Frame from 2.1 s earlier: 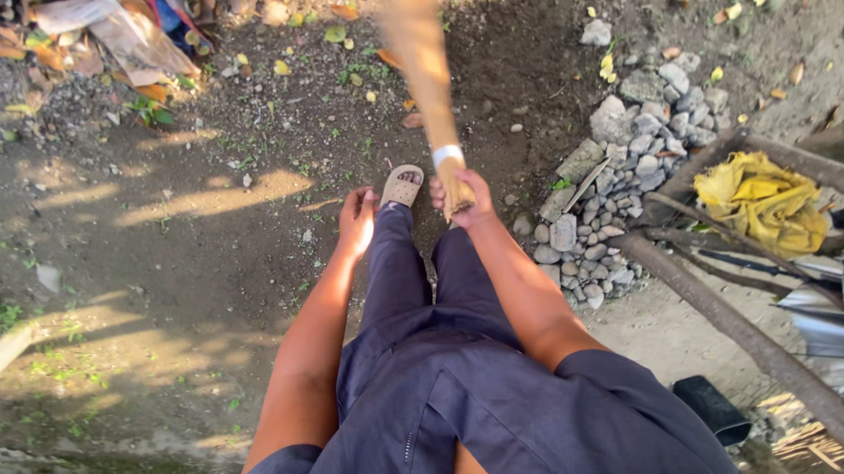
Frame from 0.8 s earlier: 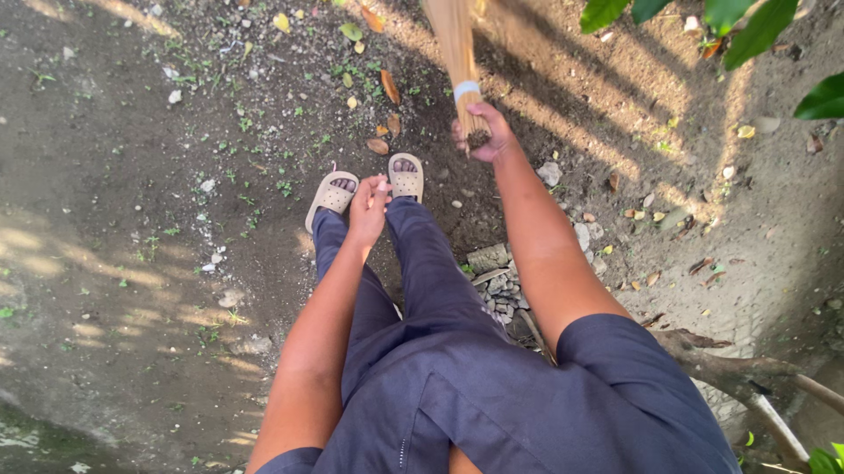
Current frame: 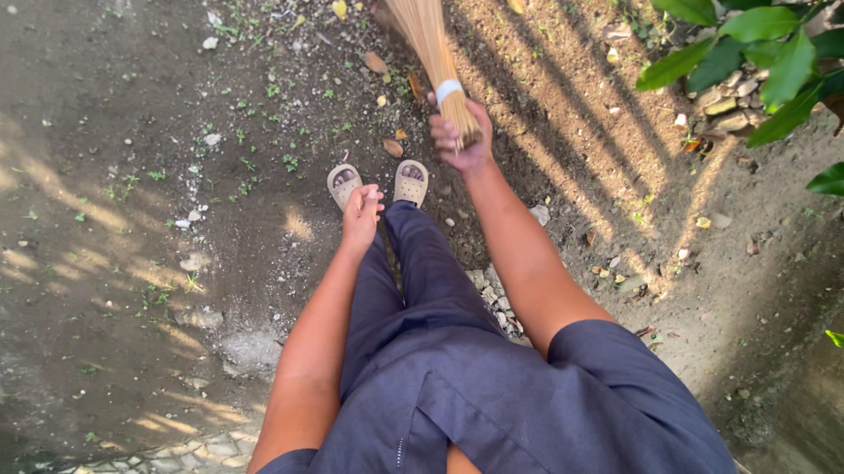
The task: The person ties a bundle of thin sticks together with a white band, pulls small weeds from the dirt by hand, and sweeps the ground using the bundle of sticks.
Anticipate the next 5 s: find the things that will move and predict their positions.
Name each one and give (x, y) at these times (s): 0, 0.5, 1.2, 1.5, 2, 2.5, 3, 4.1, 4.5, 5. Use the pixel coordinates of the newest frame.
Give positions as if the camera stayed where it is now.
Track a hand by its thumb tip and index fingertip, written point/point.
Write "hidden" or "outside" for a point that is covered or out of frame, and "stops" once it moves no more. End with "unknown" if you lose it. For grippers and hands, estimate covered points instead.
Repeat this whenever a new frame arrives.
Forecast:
bundle of thin sticks with white band: (429, 46) (423, 216) (403, 138) (396, 34) (384, 126) (365, 72) outside outside outside (178, 30)
left hand: (375, 194)/(377, 189) (328, 192)/(332, 189) (310, 191)/(314, 187) (328, 181)/(331, 175) (388, 190)/(388, 183) (405, 195)/(405, 188) (407, 201)/(406, 194) (336, 237)/(351, 217) (317, 231)/(328, 217) (293, 137)/(303, 124)
right hand: (470, 105)/(432, 103) (436, 217)/(422, 214) (407, 156)/(389, 158) (408, 152)/(399, 152) (434, 104)/(431, 123) (432, 133)/(425, 145) outside outside (283, 52)/(284, 66) outside/(243, 25)

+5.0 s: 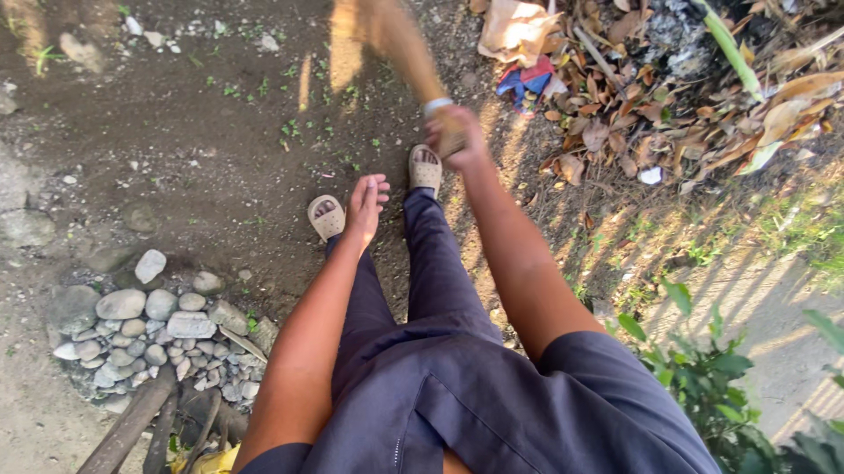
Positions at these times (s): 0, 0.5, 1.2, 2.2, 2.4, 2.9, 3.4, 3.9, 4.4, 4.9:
bundle of thin sticks with white band: (413, 63) (656, 27) (323, 92) (265, 134) (278, 115) (299, 110) (298, 112) (293, 118) (287, 123) (286, 125)
small green weeds: hidden hidden hidden (357, 89) (351, 79) (354, 81) (350, 86) (341, 80) (333, 85) (330, 89)
left hand: (372, 182)/(383, 180) (425, 148)/(433, 150) (384, 163)/(387, 158) (330, 138)/(305, 148) (320, 116)/(295, 126) (322, 107)/(304, 110) (324, 110)/(306, 114) (316, 113)/(301, 117) (310, 118)/(295, 122) (308, 120)/(293, 124)
right hand: (457, 109)/(440, 115) (641, 89)/(621, 87) (427, 207)/(419, 208) (365, 91)/(359, 87) (356, 90)/(353, 81) (356, 82)/(356, 80) (353, 89)/(350, 82) (339, 77)/(340, 76) (333, 80)/(331, 81) (331, 90)/(332, 87)

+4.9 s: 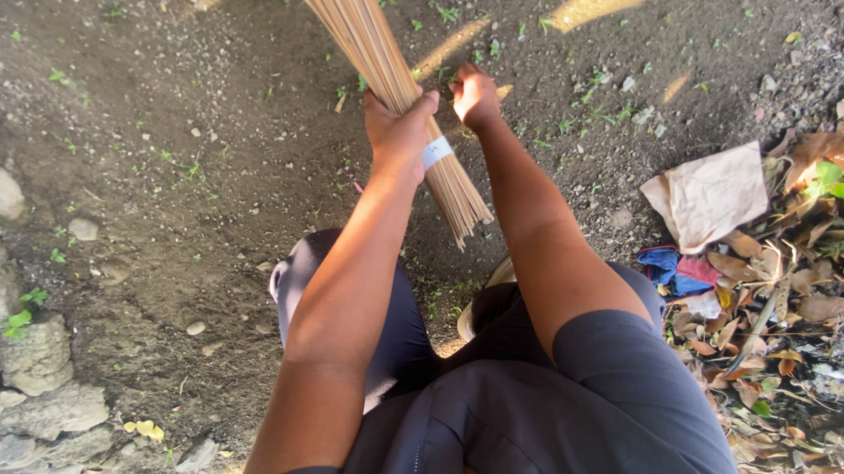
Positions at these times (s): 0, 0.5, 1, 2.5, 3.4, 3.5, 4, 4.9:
bundle of thin sticks with white band: (385, 68) (373, 70) (365, 76) (350, 81) (370, 75) (373, 74) (393, 73) (409, 66)
small green weeds: (455, 83) (454, 85) (446, 68) (421, 64) (446, 66) (449, 66) (448, 68) (475, 60)
left hand: (432, 95)/(395, 79) (421, 95)/(387, 82) (410, 95)/(377, 82) (396, 103)/(363, 87) (417, 98)/(385, 84) (420, 98)/(387, 84) (440, 96)/(404, 79) (457, 96)/(421, 80)
right hand: (455, 84)/(459, 83) (456, 86)/(464, 81) (448, 72)/(450, 54) (428, 67)/(425, 60) (451, 63)/(452, 60) (454, 57)/(454, 55) (448, 70)/(449, 63) (476, 59)/(480, 52)

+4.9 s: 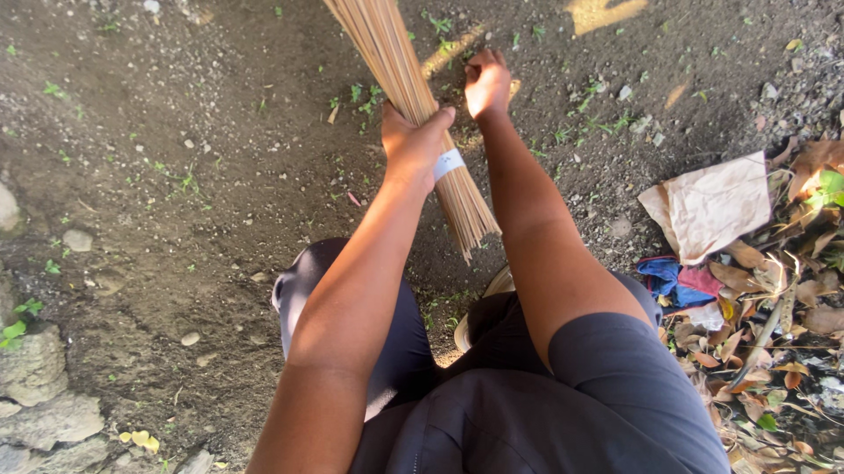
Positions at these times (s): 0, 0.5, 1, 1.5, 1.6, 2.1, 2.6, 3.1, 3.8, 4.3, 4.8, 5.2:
bundle of thin sticks with white band: (400, 79) (405, 76) (408, 74) (411, 72) (414, 71) (420, 70) (422, 63) (427, 56) (425, 57) (442, 60) (444, 66) (401, 64)
small green weeds: (470, 71) (486, 67) (488, 63) (475, 70) (483, 60) (474, 72) (504, 54) (512, 49) hidden hidden hidden hidden
left hand: (448, 109)/(413, 93) (454, 110)/(419, 95) (457, 108)/(423, 93) (461, 108)/(424, 89) (464, 107)/(428, 90) (472, 105)/(436, 89) (478, 106)/(442, 94) (485, 106)/(447, 94) (483, 106)/(448, 97) (495, 107)/(459, 98) (496, 110)/(460, 99) (454, 101)/(410, 83)
right hand: (471, 70)/(474, 63) (487, 64)/(494, 56) (489, 52)/(491, 54) (481, 65)/(480, 62) (491, 58)/(490, 53) (471, 71)/(474, 65) (507, 53)/(510, 42) (521, 46)/(515, 44) (535, 36)/(533, 34) (553, 47)/(558, 44) (560, 64)/(565, 65) (488, 62)/(482, 53)

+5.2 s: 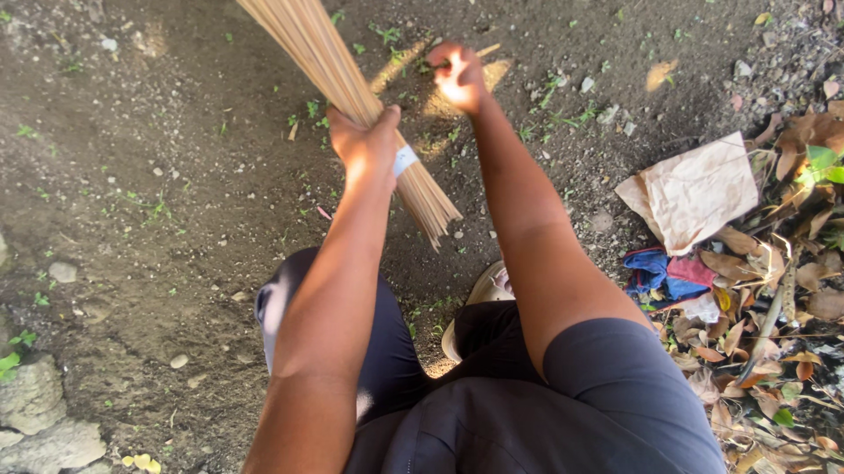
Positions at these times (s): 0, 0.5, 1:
bundle of thin sticks with white band: (336, 76) (263, 99) (327, 98)
left hand: (394, 108)/(351, 94) (317, 111)/(279, 101) (375, 125)/(341, 105)
right hand: (446, 66)/(438, 57) (416, 100)/(419, 90) (435, 72)/(434, 74)

